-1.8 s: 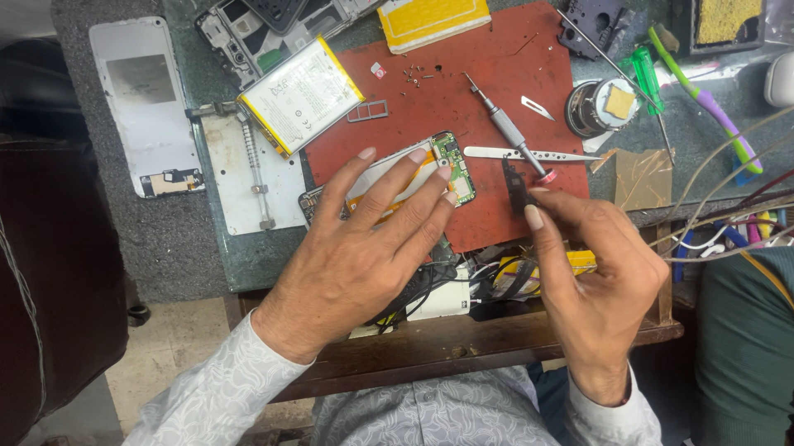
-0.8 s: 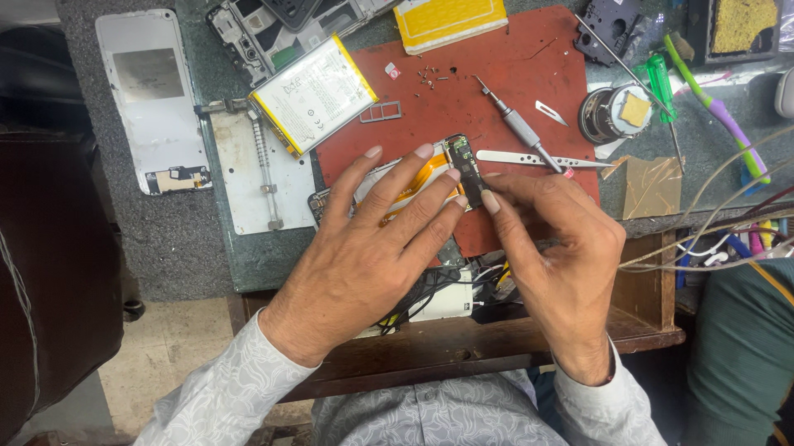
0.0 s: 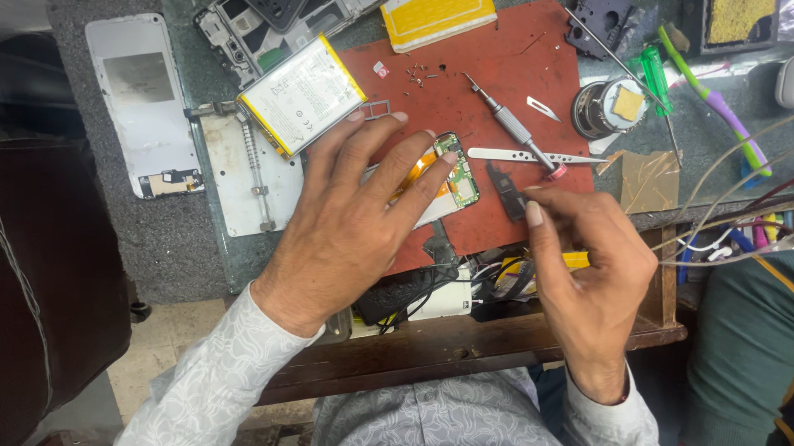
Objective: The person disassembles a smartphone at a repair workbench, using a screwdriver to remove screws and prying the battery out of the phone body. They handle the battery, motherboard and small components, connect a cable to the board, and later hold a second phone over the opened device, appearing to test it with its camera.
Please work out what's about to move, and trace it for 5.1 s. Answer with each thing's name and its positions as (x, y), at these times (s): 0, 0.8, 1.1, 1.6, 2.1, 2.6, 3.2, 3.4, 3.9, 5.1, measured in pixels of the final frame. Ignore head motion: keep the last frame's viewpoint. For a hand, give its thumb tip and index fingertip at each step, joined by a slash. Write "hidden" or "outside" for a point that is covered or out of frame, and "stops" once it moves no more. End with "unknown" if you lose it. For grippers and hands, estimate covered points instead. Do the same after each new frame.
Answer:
black plastic speaker module: (506, 193) (508, 191) (508, 191) (508, 191) (508, 191) (508, 191) (508, 191) (508, 191) (514, 190) (456, 170)
left hand: (412, 204)/(443, 159) (407, 200)/(435, 160) (407, 199)/(436, 159) (410, 200)/(437, 157) (410, 201)/(440, 159) (411, 199)/(441, 159) (414, 188)/(437, 148) (412, 191)/(439, 147) (418, 213)/(438, 165) (417, 217)/(449, 173)
right hand: (535, 208)/(537, 190) (450, 125)/(454, 116) (442, 130)/(451, 124) (451, 132)/(445, 123) (456, 126)/(442, 113) (447, 133)/(444, 117) (557, 169)/(551, 156) (535, 216)/(554, 195) (515, 214)/(547, 197) (487, 194)/(489, 175)

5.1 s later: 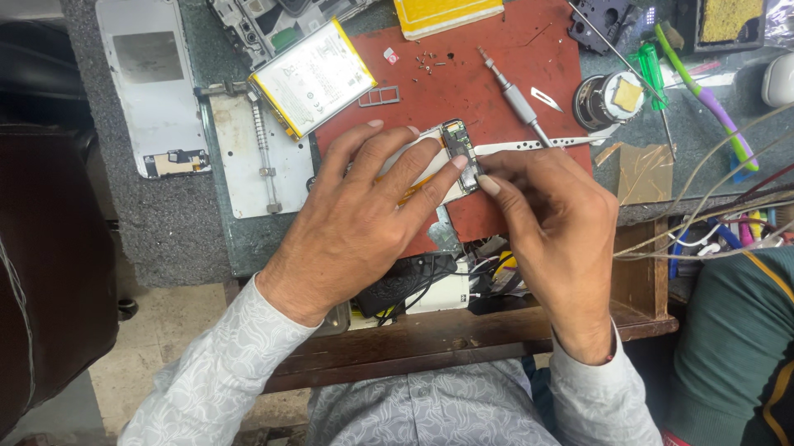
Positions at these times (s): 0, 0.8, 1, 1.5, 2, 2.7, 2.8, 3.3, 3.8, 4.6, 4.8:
silver precision screwdriver with pink cap: (520, 104) (537, 84) stops
left hand: (423, 203)/(455, 159) (428, 217)/(456, 177) (443, 213)/(454, 180) (435, 223)/(442, 192) (434, 224)/(454, 176) (438, 224)/(452, 177) (438, 223)/(456, 176) (429, 224)/(453, 166) (435, 223)/(454, 166) (449, 186)/(458, 120) (446, 183)/(460, 119)
right hand: (491, 181)/(494, 163) (485, 181)/(494, 168) (492, 183)/(499, 175) (500, 225)/(485, 193) (494, 216)/(478, 174) (497, 146)/(485, 125) (513, 169)/(494, 141) (496, 215)/(479, 172) (489, 219)/(472, 174) (479, 202)/(484, 168) (467, 206)/(484, 168)

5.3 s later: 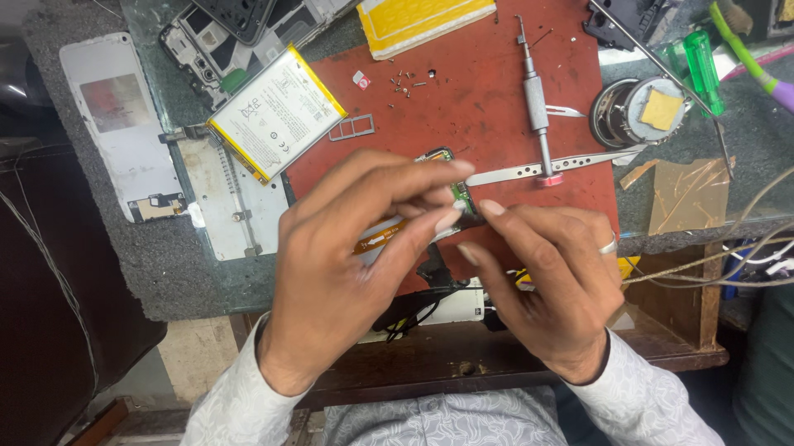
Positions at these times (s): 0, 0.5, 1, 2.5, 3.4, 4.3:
black plastic speaker module: (466, 208) (451, 272) (447, 289) (490, 208) (508, 162) (508, 162)
left hand: (442, 219)/(454, 171) (424, 306)/(430, 263) (436, 326)/(460, 268) (412, 233)/(399, 199) (424, 239)/(431, 201) (416, 230)/(417, 202)
right hand: (471, 245)/(494, 210) (508, 281)/(488, 277) (497, 298)/(482, 292) (490, 238)/(510, 226) (487, 205)/(480, 181) (473, 190)/(480, 171)

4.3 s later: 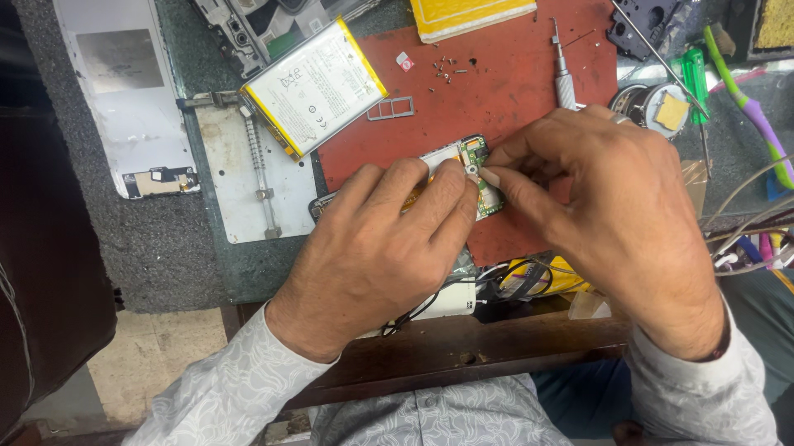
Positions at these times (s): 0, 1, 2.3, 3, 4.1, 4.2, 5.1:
black plastic speaker module: (525, 154) (525, 154) (506, 191) (482, 178) (545, 204) hidden hidden
left hand: (448, 213)/(450, 185) (438, 230)/(455, 182) (448, 264)/(463, 214) (467, 259)/(471, 215) (471, 227)/(466, 185) (477, 221)/(474, 187) (448, 223)/(437, 204)
right hand: (501, 177)/(507, 159) (552, 176)/(566, 140) (538, 191)/(529, 162) (504, 184)/(485, 147) (563, 209)/(560, 168) (541, 203)/(542, 175) (494, 218)/(479, 200)

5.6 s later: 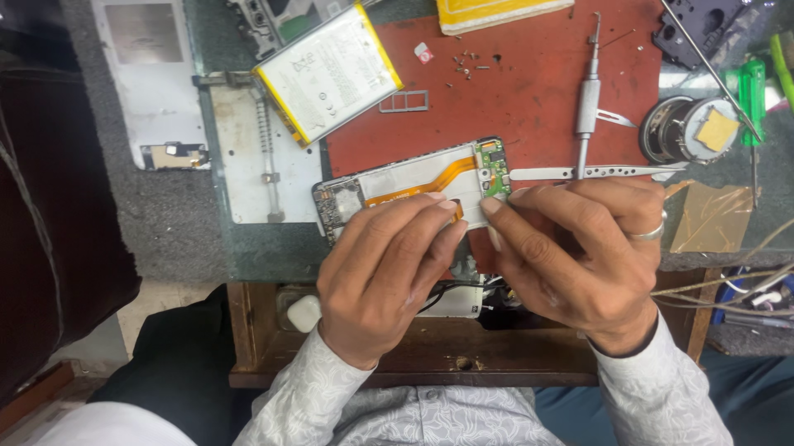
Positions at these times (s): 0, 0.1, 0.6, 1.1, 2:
opened smartphone body with orange flex cables: (412, 193) (413, 192) (383, 212) (388, 196) (388, 211)
left hand: (457, 223)/(445, 205) (457, 232)/(448, 209) (443, 247)/(438, 217) (448, 247)/(445, 220) (445, 256)/(446, 231)
right hand: (503, 221)/(488, 198) (512, 227)/(499, 206) (493, 146)/(490, 127) unknown

